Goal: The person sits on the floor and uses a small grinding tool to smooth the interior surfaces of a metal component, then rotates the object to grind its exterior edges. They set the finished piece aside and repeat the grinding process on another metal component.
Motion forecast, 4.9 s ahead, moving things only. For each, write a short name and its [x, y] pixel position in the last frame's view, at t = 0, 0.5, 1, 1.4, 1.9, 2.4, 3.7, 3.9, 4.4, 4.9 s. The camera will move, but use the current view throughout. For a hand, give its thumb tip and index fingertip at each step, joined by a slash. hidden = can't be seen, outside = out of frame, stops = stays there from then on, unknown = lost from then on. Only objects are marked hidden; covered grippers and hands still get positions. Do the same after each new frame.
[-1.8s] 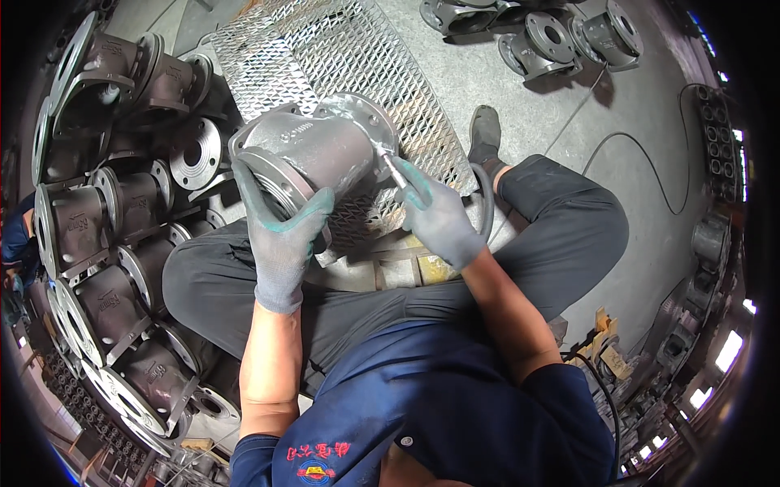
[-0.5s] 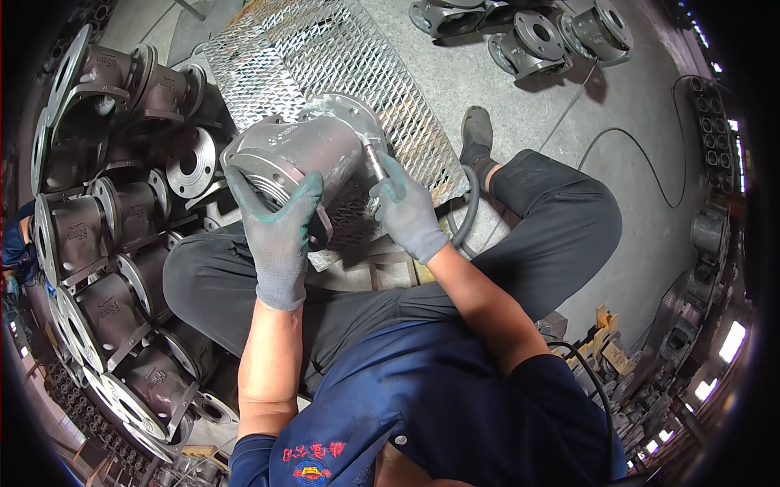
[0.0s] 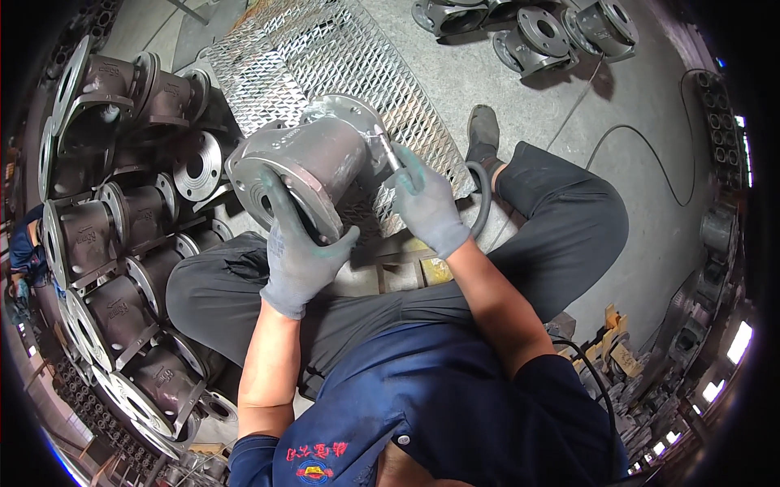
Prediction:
gray flanged metal valve body: [307, 164] [320, 179] [317, 164] [311, 170] [308, 170] [293, 201] [302, 212] stops
small pink-tipped grinder with hose: [392, 156] [402, 163] [400, 174] [391, 180] [392, 184] [388, 173] [369, 208] [369, 209] [371, 206] [370, 213]
left hand: [346, 225]/[261, 165] [285, 165]/[252, 145] [320, 178]/[238, 131] [314, 184]/[231, 140] [308, 186]/[229, 146] [245, 214]/[225, 185] [269, 239]/[234, 210] [280, 240]/[231, 214] [282, 240]/[230, 217] [263, 240]/[233, 214]
right hand: [397, 177]/[393, 152] [415, 194]/[409, 157] [412, 201]/[404, 169] [403, 196]/[392, 171] [402, 196]/[392, 170] [409, 198]/[392, 162] [381, 228]/[375, 209] [381, 227]/[380, 220] [385, 222]/[388, 213] [388, 234]/[380, 212]

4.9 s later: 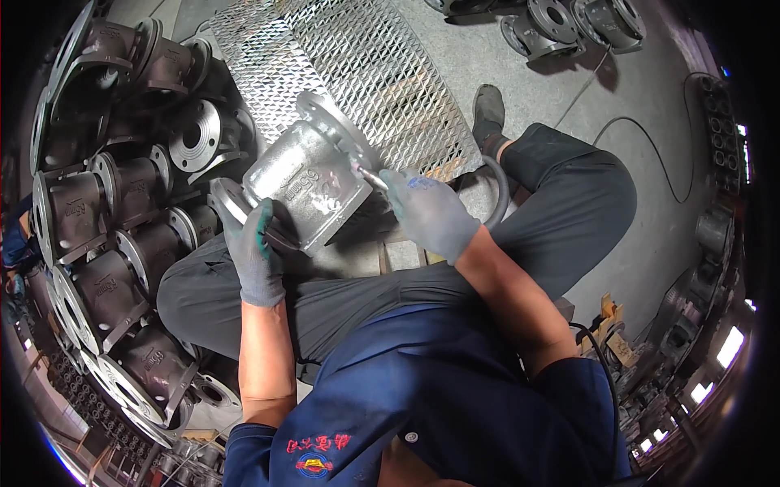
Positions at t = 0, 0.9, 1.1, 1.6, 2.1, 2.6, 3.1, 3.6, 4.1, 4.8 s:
gray flanged metal valve body: [302, 180] [301, 181] [301, 180] [303, 179] [301, 180] [302, 177] [301, 178] [304, 177] [285, 180] [284, 179]
small pink-tipped grinder with hose: [377, 181] [382, 188] [382, 189] [382, 186] [377, 174] [361, 132] [352, 120] [362, 128] [379, 114] [366, 175]
left hand: [262, 208]/[230, 180] [256, 203]/[242, 184] [256, 204]/[239, 183] [258, 205]/[231, 180] [267, 207]/[232, 178] [276, 189]/[226, 169] [283, 188]/[229, 167] [276, 191]/[227, 166] [236, 196]/[246, 195] [236, 193]/[245, 186]
right hand: [395, 204]/[387, 180] [402, 210]/[394, 186] [404, 211]/[397, 187] [400, 212]/[398, 198] [404, 185]/[402, 181] [353, 172]/[359, 142] [349, 150]/[351, 138] [346, 151]/[354, 140] [408, 104]/[412, 102] [385, 192]/[381, 176]

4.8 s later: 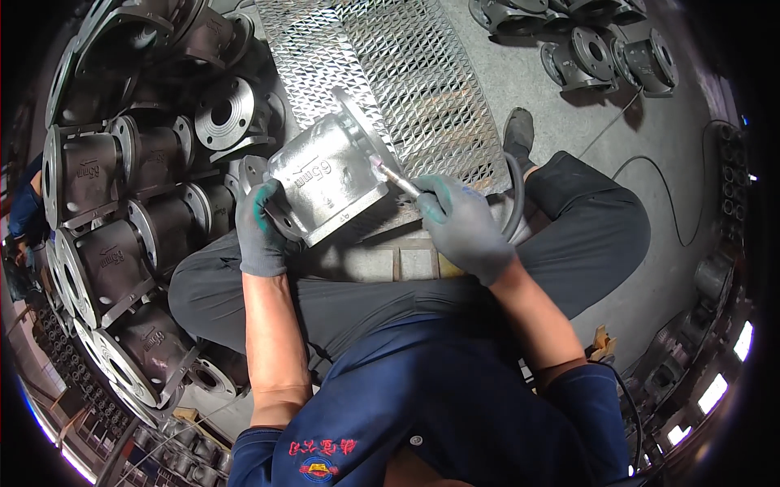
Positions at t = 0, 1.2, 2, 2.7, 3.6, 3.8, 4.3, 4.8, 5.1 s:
gray flanged metal valve body: [317, 174] [320, 175] [335, 172] [336, 175] [344, 172] stops
small pink-tipped grinder with hose: [403, 184] [383, 175] [399, 175] [400, 169] [400, 175] [400, 175] [402, 174] [419, 159] [400, 165]
left hand: [266, 181]/[276, 175] [273, 192]/[279, 191] [290, 186]/[270, 159] [293, 186]/[263, 154] [309, 191]/[304, 172] [307, 183]/[275, 161] [308, 193]/[269, 169] [305, 200]/[273, 178] [273, 185]/[285, 159]
right hand: [421, 203]/[418, 187] [399, 195]/[398, 182] [411, 198]/[415, 185] [417, 193]/[420, 182] [405, 205]/[409, 172] [407, 205]/[409, 171] [417, 198]/[413, 167] [445, 184]/[432, 151] [429, 181]/[410, 153]

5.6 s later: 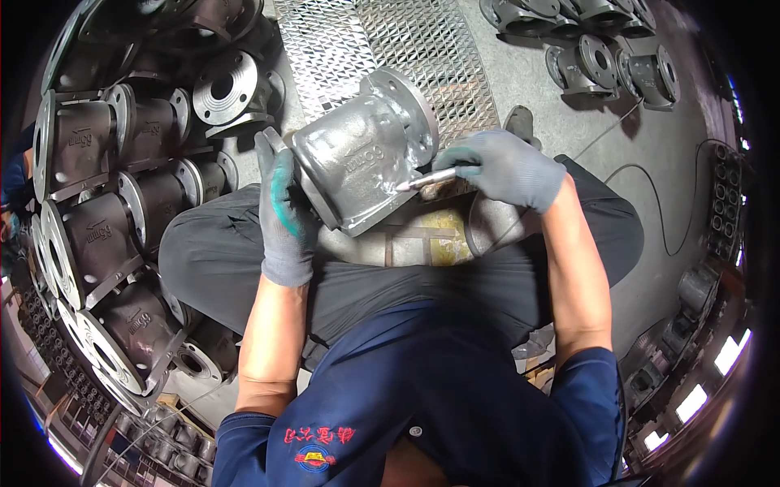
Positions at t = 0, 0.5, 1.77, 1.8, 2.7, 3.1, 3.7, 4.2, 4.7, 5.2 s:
gray flanged metal valve body: [356, 156] [356, 153] [189, 89] [186, 88] [193, 85] stops
small pink-tipped grinder with hose: [434, 178] [430, 172] [480, 93] [481, 95] [687, 168] [664, 157] [658, 155] [682, 179] [569, 82] [461, 75]
gray flanged metal valve body: [519, 15] [519, 15] [519, 15] [519, 15] [519, 15] [518, 4] [507, 44] [528, 116] [391, 148] [377, 86]
left hand: [306, 175]/[287, 145] [282, 155]/[305, 137] [225, 80]/[191, 37] [219, 78]/[185, 35] [568, 47]/[573, 12] [534, 27]/outside [534, 67]/[550, 40] [559, 122]/[603, 87] [438, 150]/[454, 143] [349, 84]/[306, 58]
right hand: [457, 170]/[442, 164] [458, 164]/[443, 157] [508, 117]/[490, 98] [508, 117]/[490, 99] [686, 172]/[670, 146] [668, 161]/[644, 147] [662, 161]/[640, 144] [678, 178]/[667, 160] [571, 102]/[553, 92] [450, 85]/[446, 95]

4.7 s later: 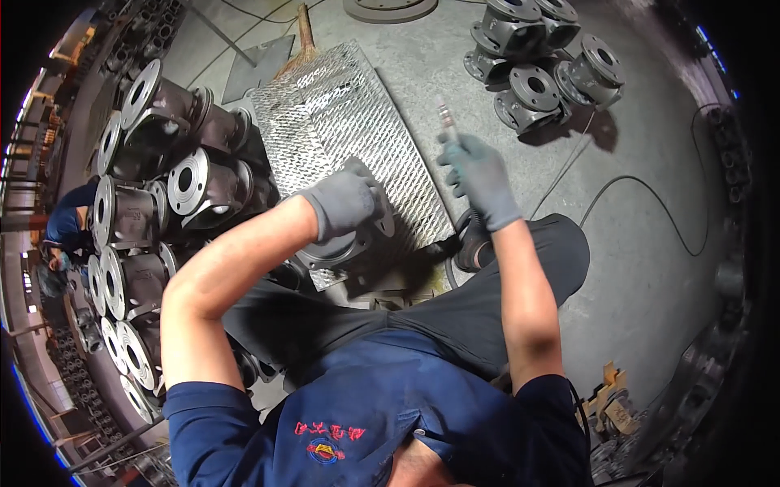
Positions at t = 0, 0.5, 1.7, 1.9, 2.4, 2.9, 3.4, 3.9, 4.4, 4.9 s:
small pink-tipped grinder with hose: [450, 129] [378, 157] [364, 153] [326, 188] [321, 202] [323, 206] [343, 197] [344, 196] [334, 199] [337, 197]
gray flanged metal valve body: [345, 225] [332, 179] [343, 224] [343, 229] [346, 235] [345, 232] stops
left hand: [361, 220]/[378, 212] [291, 185]/[270, 169] [302, 243]/[295, 223] [305, 246]/[294, 225] [312, 250]/[299, 229] [309, 239]/[300, 223] [307, 239]/[302, 223] [309, 240]/[305, 229] [308, 241]/[305, 228] [311, 247]/[300, 223]
right hand: [450, 146]/[445, 144] [368, 168]/[375, 176] [383, 159]/[373, 152] [335, 174]/[335, 178] [327, 190]/[329, 191] [318, 199]/[320, 198] [330, 212]/[335, 209] [330, 213]/[330, 211] [324, 231]/[328, 221] [318, 220]/[324, 213]

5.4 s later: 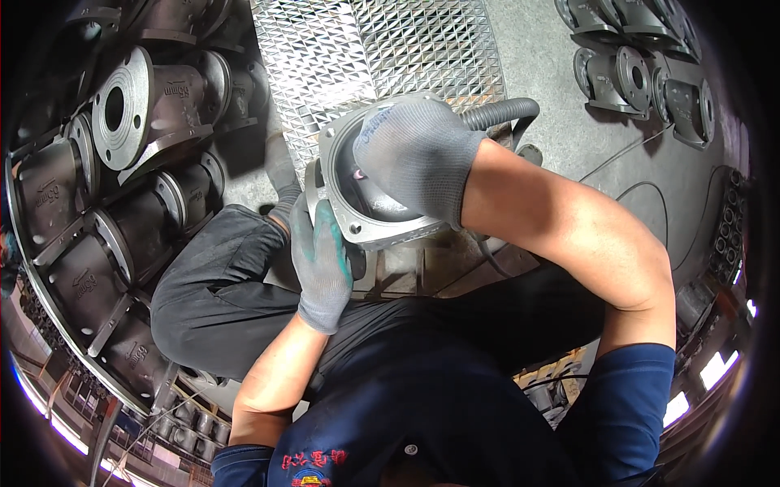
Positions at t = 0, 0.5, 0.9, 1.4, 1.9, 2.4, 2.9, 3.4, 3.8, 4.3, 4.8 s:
small pink-tipped grinder with hose: [368, 169] [406, 150] [396, 150] [370, 167] [471, 145] [405, 166] [404, 164] [412, 159] [426, 149] stops
gray flanged metal valve body: [383, 181] [385, 178] [386, 178] [387, 176] [374, 181] [373, 187] [367, 193] [375, 197] stops
left hand: [334, 218]/[320, 187] [336, 215]/[321, 183] [334, 215]/[325, 184] [335, 206]/[334, 162] [317, 232]/[271, 162] [333, 239]/[265, 171] [335, 242]/[259, 173] [346, 243]/[268, 173] [340, 244]/[269, 172] stops
right hand: [380, 169]/[392, 164] [368, 187]/[372, 173] [371, 199]/[374, 177] [389, 168]/[394, 164] [510, 155]/[496, 134] [426, 175]/[425, 168] [381, 198]/[388, 186] [394, 202]/[401, 182] [414, 186]/[418, 174] [410, 192]/[413, 174] [407, 192]/[412, 183]

